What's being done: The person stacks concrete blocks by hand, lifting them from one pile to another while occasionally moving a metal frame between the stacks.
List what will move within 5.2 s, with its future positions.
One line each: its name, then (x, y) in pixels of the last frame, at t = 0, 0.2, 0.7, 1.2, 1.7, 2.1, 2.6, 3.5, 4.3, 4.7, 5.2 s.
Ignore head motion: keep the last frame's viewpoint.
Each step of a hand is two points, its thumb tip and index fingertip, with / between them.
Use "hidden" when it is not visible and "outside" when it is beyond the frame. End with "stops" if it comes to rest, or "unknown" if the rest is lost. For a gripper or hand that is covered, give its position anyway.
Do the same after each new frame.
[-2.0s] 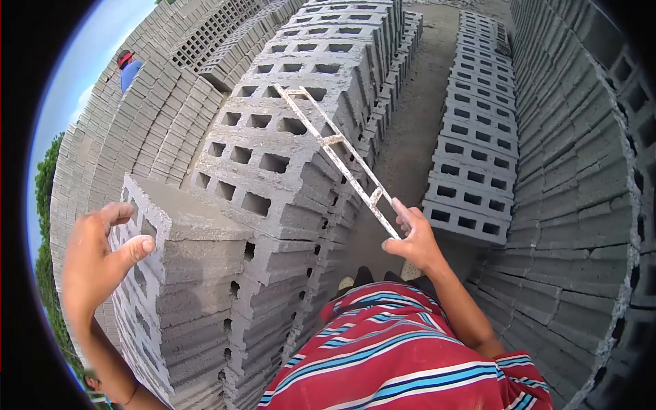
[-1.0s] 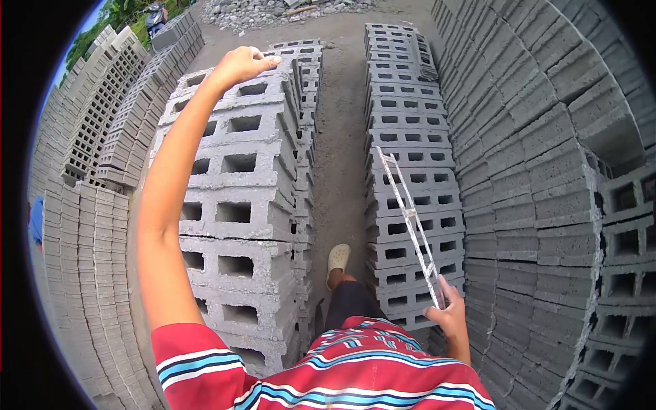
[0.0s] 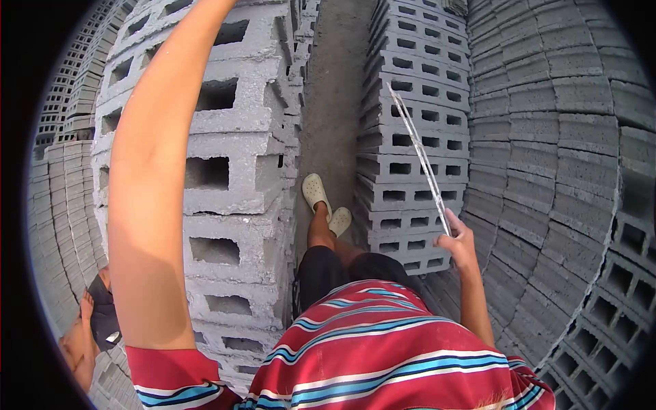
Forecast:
ladder-shaped metal frame: (415, 143) (410, 134) (434, 59) outside outside outside outside outside outside outside outside

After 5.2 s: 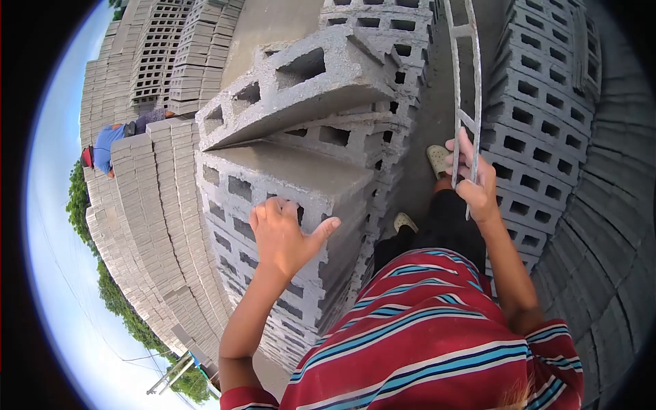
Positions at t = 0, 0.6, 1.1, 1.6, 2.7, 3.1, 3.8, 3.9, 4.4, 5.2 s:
ladder-shaped metal frame: (466, 92) (382, 265) (410, 257) (400, 219) (488, 209) stops
gray three-hole concrete block: (269, 187) (269, 187) (281, 183) (273, 183) (277, 175) (281, 164) (253, 175) (277, 179) stops
left hand: (334, 223)/(291, 211) (338, 236)/(314, 226) (331, 227)/(311, 233) (331, 229)/(304, 230) (328, 269)/(300, 261) (322, 268)/(310, 264) (323, 267)/(308, 260) (325, 272)/(310, 265) (323, 271)/(306, 263) (294, 267)/(274, 251)
right hand: (460, 183)/(457, 131) (395, 325)/(413, 288) (409, 314)/(410, 274) (420, 291)/(433, 250) (323, 204)/(323, 185) (320, 195)/(325, 189) (226, 177)/(246, 203) (173, 225)/(204, 233) (226, 212)/(240, 216) (478, 250)/(511, 250)

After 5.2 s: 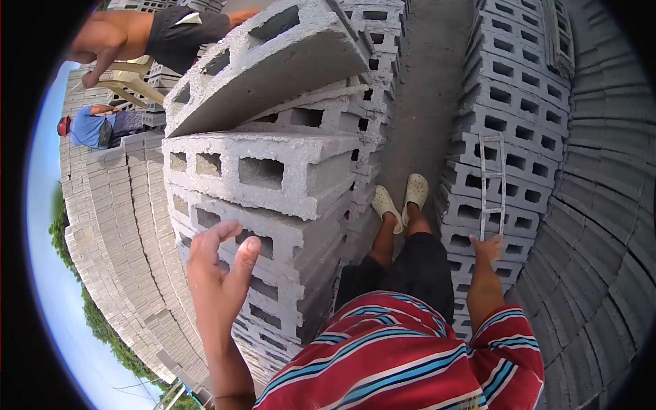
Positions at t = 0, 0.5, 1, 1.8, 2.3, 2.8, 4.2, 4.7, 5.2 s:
ladder-shaped metal frame: (493, 187) (496, 181) (506, 185) (526, 206) (480, 216) (425, 232) (426, 246) (442, 215) (424, 239)
gray three-hole concrete block: (251, 169) (257, 165) (262, 162) (271, 160) (269, 161) (265, 168) stops
left hand: (259, 244)/(234, 227) (332, 180)/(281, 193) (321, 178)/(287, 184) (322, 183)/(307, 174) (317, 190)/(298, 184) (291, 198)/(282, 191) stops
right hand: (470, 238)/(505, 234) (478, 237)/(504, 230) (482, 237)/(482, 227) (481, 218)/(464, 196) (431, 265)/(416, 246) (401, 295)/(389, 267) (398, 300)/(387, 267) (401, 305)/(401, 260) (397, 301)/(384, 274)

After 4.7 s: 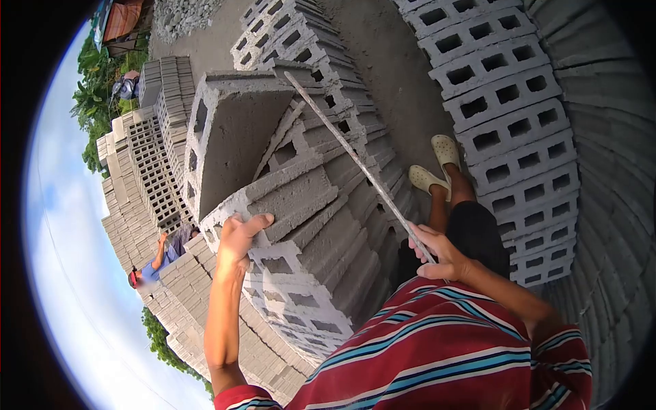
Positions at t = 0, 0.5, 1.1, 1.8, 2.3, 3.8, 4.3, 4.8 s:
ladder-shaped metal frame: (361, 166) (371, 196) (392, 146) (534, 132) (532, 149) stops
gray three-hole concrete block: (234, 135) (234, 135) (234, 135) (234, 135) (234, 135) (205, 118) (361, 69) (466, 86)
gray three-hole concrete block: (269, 207) (268, 207) (267, 210) (260, 215) stops
left hand: (267, 221)/(262, 220) (268, 221)/(263, 217) (271, 212)/(266, 215) (277, 212)/(264, 232) (222, 237)/(225, 231) (164, 189)/(162, 197) (207, 108)/(204, 116) (364, 77)/(348, 77)
right hand: (421, 271)/(405, 226) (421, 268)/(407, 246) (424, 238)/(416, 200) (508, 183)/(539, 179) (468, 130)/(490, 120) (203, 65)/(234, 58) (528, 117)/(545, 159) (555, 118)/(567, 135)

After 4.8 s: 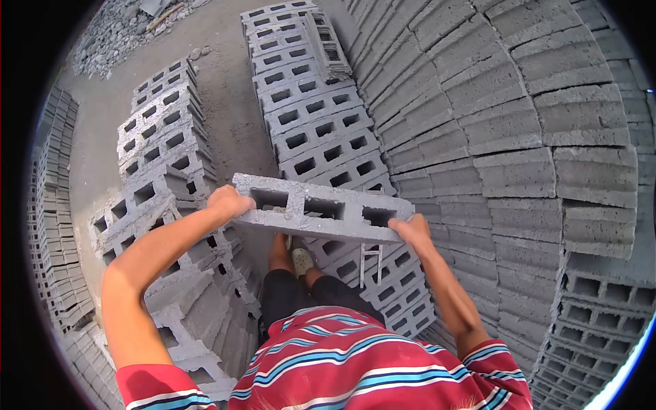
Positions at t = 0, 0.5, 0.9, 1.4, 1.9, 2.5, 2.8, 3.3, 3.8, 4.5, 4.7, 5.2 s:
gray three-hole concrete block: (323, 210) (330, 165) (336, 150) (340, 151) (342, 147) (344, 150) (343, 151) (340, 144) stops
gray three-hole concrete block: (179, 307) (179, 307) (179, 307) (179, 307) (179, 307) (179, 307) (179, 307) (179, 307) (179, 307) (157, 333) (162, 336) (155, 345)
left hand: (252, 207)/(235, 204) (279, 185)/(269, 195) (293, 168)/(285, 178) (299, 168)/(281, 173) (301, 154)/(278, 162) (304, 166)/(283, 175) (303, 171)/(285, 175) (265, 153)/(248, 154) unknown
right hand: (392, 224)/(402, 231) (383, 141)/(393, 137) (384, 123)/(391, 120) (354, 137)/(368, 132) (356, 135)/(369, 133) (358, 136)/(370, 133) (358, 136)/(371, 134) (346, 211)/(351, 209) (330, 211)/(334, 208) (171, 344)/(209, 320) (243, 266)/(253, 272) (357, 239)/(387, 232)

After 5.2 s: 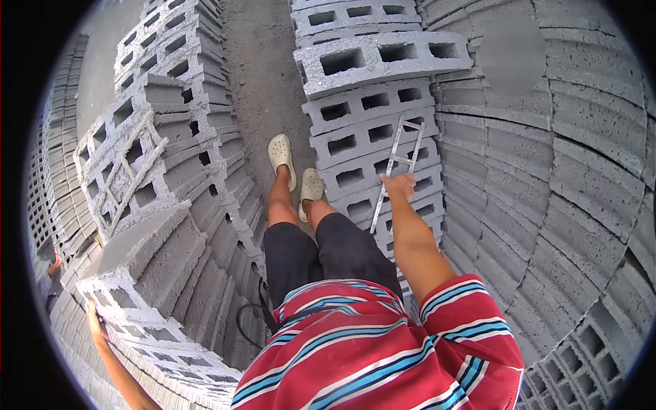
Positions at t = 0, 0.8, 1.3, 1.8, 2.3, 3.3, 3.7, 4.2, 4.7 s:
gray three-hole concrete block: (138, 277) (142, 259) (128, 278) (134, 267) (359, 175) (396, 108) (397, 110) (395, 114) (399, 106)
right hand: (380, 177)/(416, 177) (241, 246)/(247, 219) (143, 309)/(171, 250) (236, 270)/(262, 271) (455, 213)/(452, 208) (463, 96)/(472, 94) (418, 102)/(435, 99) (417, 100)/(433, 102) (422, 90)/(437, 93)

